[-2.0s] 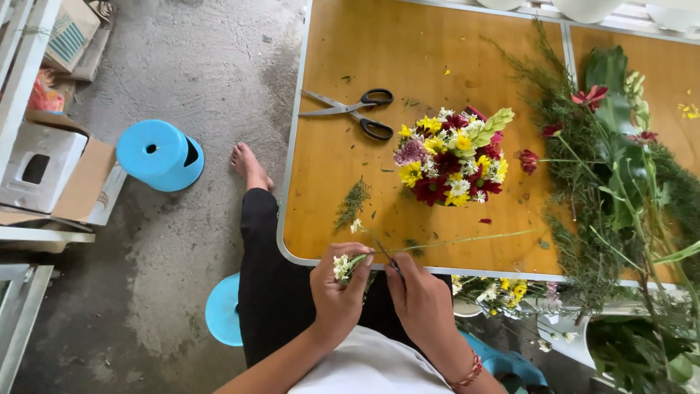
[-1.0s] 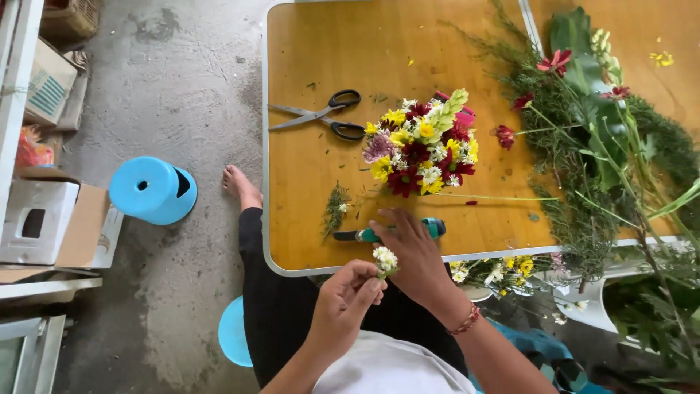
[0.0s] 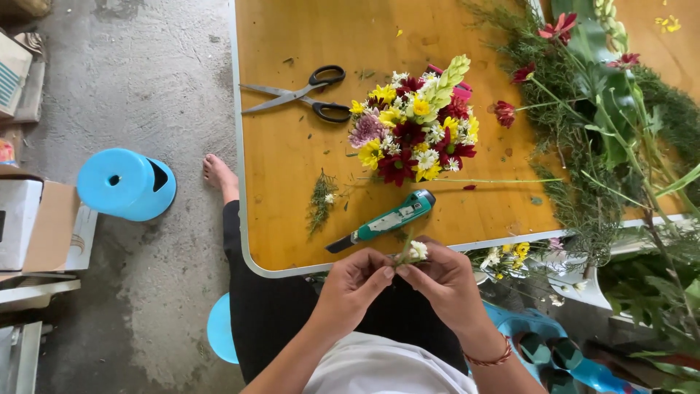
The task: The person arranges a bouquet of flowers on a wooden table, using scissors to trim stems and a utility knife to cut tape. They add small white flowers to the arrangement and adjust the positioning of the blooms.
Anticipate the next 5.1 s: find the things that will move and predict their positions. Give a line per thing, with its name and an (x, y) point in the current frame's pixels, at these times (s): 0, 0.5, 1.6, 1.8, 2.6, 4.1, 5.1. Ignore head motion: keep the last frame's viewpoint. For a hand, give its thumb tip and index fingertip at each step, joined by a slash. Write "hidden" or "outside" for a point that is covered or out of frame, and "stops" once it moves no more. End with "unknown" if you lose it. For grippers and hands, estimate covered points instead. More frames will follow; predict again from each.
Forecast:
sprig of small white flowers: (413, 252) (439, 223) (399, 188) (401, 186) (406, 184) stops
left hand: (394, 271)/(393, 275) (378, 260)/(384, 257) (352, 258)/(357, 256) (351, 259)/(356, 256) (354, 258)/(359, 256) stops
right hand: (398, 267)/(394, 262) (455, 218)/(436, 208) (414, 189)/(410, 182) (416, 190)/(412, 183) (411, 197)/(415, 202) (411, 188)/(416, 189) (402, 191)/(416, 185)

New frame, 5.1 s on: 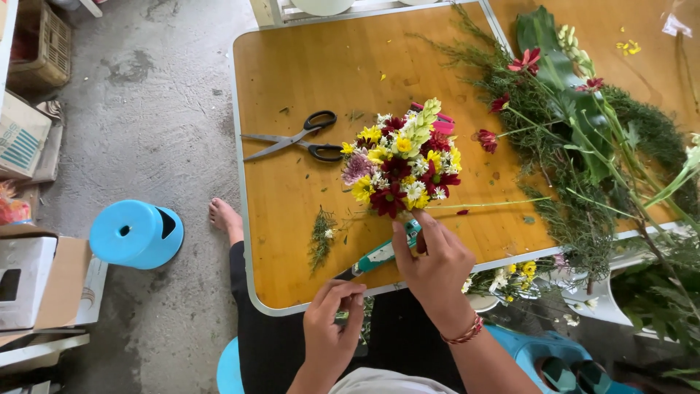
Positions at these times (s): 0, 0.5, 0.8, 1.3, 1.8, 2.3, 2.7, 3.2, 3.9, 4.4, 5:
sprig of small white flowers: (402, 217) (402, 216) (405, 216) (416, 248) (389, 305) (400, 320) (414, 273) (398, 217) (402, 224) stops
left hand: (360, 295)/(365, 290) (360, 296)/(366, 291) (362, 297)/(367, 292) (372, 293)/(377, 287) (381, 268)/(386, 269) (394, 277)/(389, 286) (381, 265)/(392, 266) (366, 275)/(370, 272) (363, 274)/(367, 275) (363, 275)/(368, 276) (386, 249)/(393, 243)
right hand: (396, 225)/(408, 218) (423, 235)/(423, 228) (404, 227)/(407, 221) (418, 262)/(424, 254) (395, 318)/(397, 305) (407, 296)/(404, 287) (425, 263)/(421, 250) (410, 212)/(409, 212) (414, 221)/(415, 222) (404, 223)/(402, 219) (401, 230)/(404, 215)

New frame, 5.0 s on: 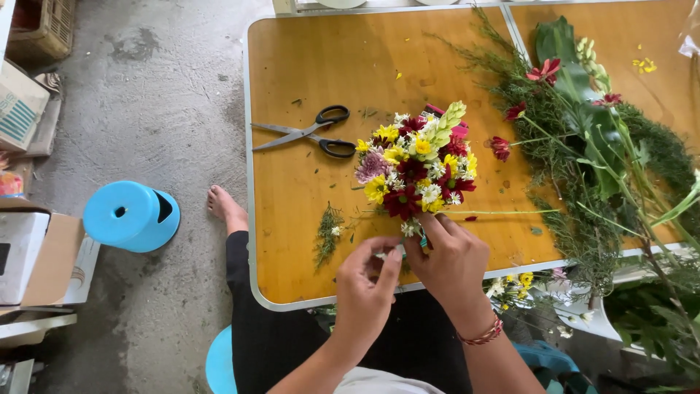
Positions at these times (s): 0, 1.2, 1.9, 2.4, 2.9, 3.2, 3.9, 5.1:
sprig of small white flowers: (410, 228) (407, 236) (411, 233) (410, 228) (411, 222) (412, 221) (417, 222) (426, 223)
left hand: (400, 253)/(405, 246) (397, 220)/(402, 232) (401, 216)/(404, 230) (399, 220)/(400, 228) (401, 220)/(404, 226) (404, 222)/(402, 228) (417, 224)/(412, 233) (431, 233)/(419, 234)
right hand: (412, 233)/(416, 218) (413, 234)/(412, 221) (422, 233)/(416, 225) (414, 232)/(418, 228) (405, 231)/(423, 239) (405, 235)/(427, 242) (410, 234)/(423, 235) (427, 226)/(429, 226)

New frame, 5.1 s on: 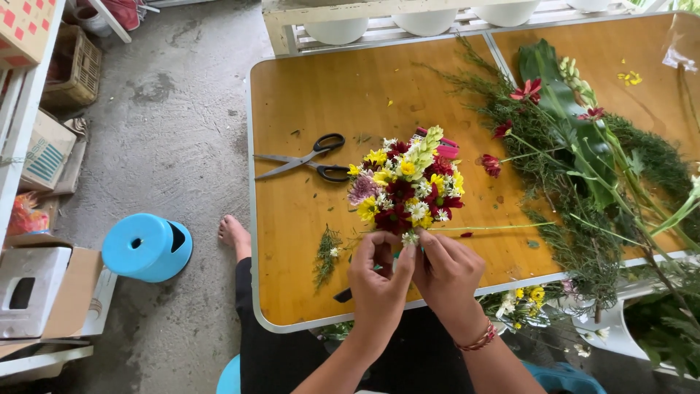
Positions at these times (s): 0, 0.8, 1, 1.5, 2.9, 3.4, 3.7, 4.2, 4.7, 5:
sprig of small white flowers: (410, 238) (404, 233) (403, 235) (402, 237) (397, 251) (395, 268) (402, 276) (407, 275) (424, 255) (422, 257)
left hand: (412, 246)/(404, 248) (401, 239)/(401, 236) (402, 240)/(403, 239) (395, 254)/(394, 239) (404, 252)/(390, 237) (396, 270)/(397, 262) (403, 281)/(407, 271) (401, 280)/(397, 255) (402, 258)/(399, 237) (396, 258)/(398, 240)
right hand: (412, 240)/(414, 240) (411, 230)/(412, 230) (412, 229)/(413, 232) (409, 229)/(409, 229) (415, 237)/(406, 238) (408, 252)/(404, 248) (408, 260)/(402, 249) (413, 264)/(409, 254) (418, 249)/(414, 235) (415, 245)/(412, 236)

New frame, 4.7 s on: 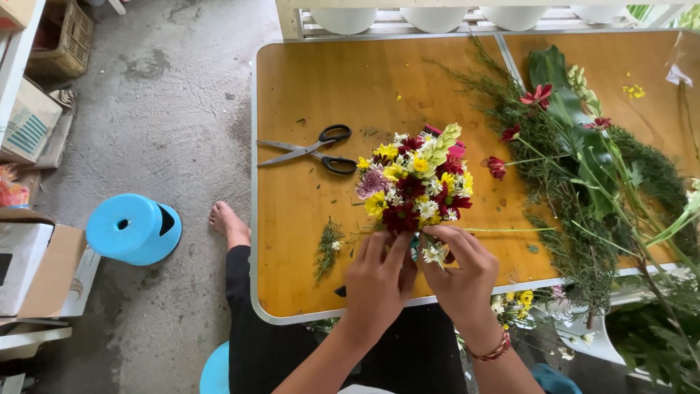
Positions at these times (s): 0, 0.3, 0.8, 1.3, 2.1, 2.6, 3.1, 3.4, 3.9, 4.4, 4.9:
sprig of small white flowers: (433, 253) (430, 255) (412, 245) (412, 236) (412, 232) (412, 229) (413, 226) (413, 225) (416, 225) (417, 225) (423, 231)
left hand: (411, 255)/(409, 234) (404, 254)/(407, 237) (398, 256)/(400, 242) (395, 253)/(398, 236) (390, 255)/(396, 237) (390, 254)/(398, 236) (390, 252)/(396, 237) (391, 252)/(396, 238) (392, 255)/(396, 240) (393, 256)/(399, 239) (413, 266)/(410, 242)
right hand: (427, 247)/(425, 233) (424, 242)/(423, 233) (425, 247)/(419, 235) (419, 236)/(419, 251) (413, 228)/(422, 251) (421, 235)/(425, 253) (416, 229)/(421, 250) (416, 231)/(422, 251) (411, 223)/(426, 253) (416, 226)/(431, 253) (443, 273)/(444, 260)

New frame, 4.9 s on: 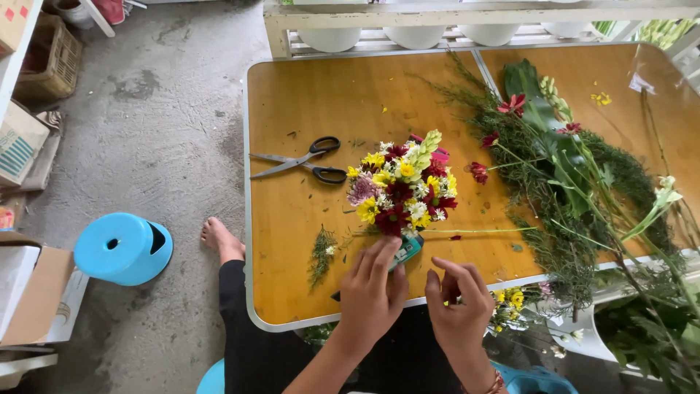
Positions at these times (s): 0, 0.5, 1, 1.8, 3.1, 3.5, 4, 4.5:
teal utility knife: (400, 254) (400, 254) (400, 254) (400, 254) (433, 292) (469, 287) (450, 271) (448, 265)
left hand: (403, 266)/(400, 242) (416, 238)/(417, 231) (414, 233)/(410, 228) (392, 263)/(390, 257) (397, 246)/(393, 239) (407, 253)/(402, 248) stops
right hand: (433, 272)/(433, 260) (414, 281)/(415, 273) (412, 259)/(421, 235) (432, 263)/(434, 251) (450, 304)/(450, 284) (482, 303)/(481, 283) (460, 284)/(461, 273) (454, 276)/(463, 263)

